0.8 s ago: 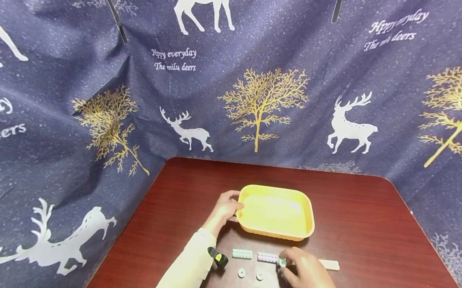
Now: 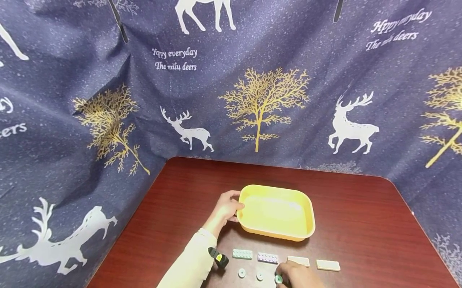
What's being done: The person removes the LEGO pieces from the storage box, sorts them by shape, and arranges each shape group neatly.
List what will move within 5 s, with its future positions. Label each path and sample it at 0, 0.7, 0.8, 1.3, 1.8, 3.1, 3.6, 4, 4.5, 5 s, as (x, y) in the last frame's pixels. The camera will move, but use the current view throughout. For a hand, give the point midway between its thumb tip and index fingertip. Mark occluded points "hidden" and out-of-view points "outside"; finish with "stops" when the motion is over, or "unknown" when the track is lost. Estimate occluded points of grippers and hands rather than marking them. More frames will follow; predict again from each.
right hand: (279, 286) (278, 286) (277, 285) (274, 273) (283, 238) (287, 203) (290, 208) (291, 209) (290, 210) (286, 211)

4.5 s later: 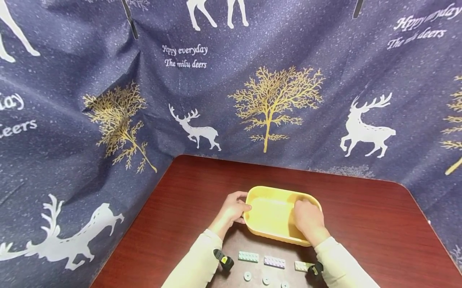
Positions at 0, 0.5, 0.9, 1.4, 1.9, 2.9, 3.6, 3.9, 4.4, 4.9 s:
round mint green LEGO piece: hidden hidden hidden hidden (300, 210) (305, 234) (305, 262) (305, 272) (303, 282) (303, 287)
right hand: (299, 214) (294, 214) (291, 212) (297, 209) (298, 211) (302, 236) (302, 268) (303, 277) outside outside

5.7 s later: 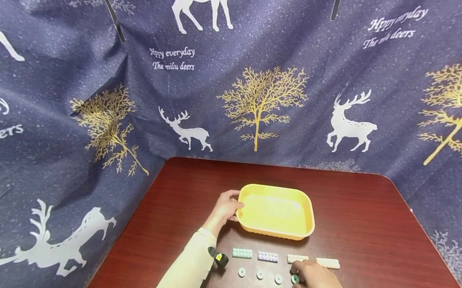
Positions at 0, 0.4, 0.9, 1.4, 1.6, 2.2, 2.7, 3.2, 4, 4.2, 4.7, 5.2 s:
right hand: (292, 284) (291, 283) (291, 285) (288, 248) (287, 234) (289, 208) (289, 203) (292, 205) (292, 208) (292, 207) (286, 206) (290, 205)

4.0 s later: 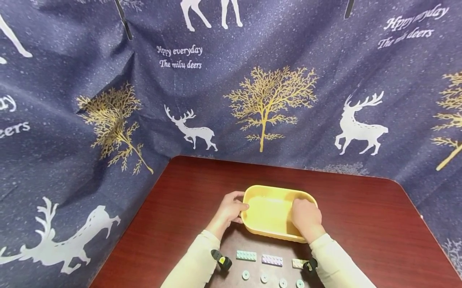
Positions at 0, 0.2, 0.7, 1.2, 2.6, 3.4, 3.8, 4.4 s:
round mint green LEGO piece: hidden hidden hidden (296, 211) (323, 245) (320, 278) (319, 285) (319, 287)
right hand: (298, 211) (298, 210) (293, 209) (297, 208) (319, 245) (317, 284) outside outside

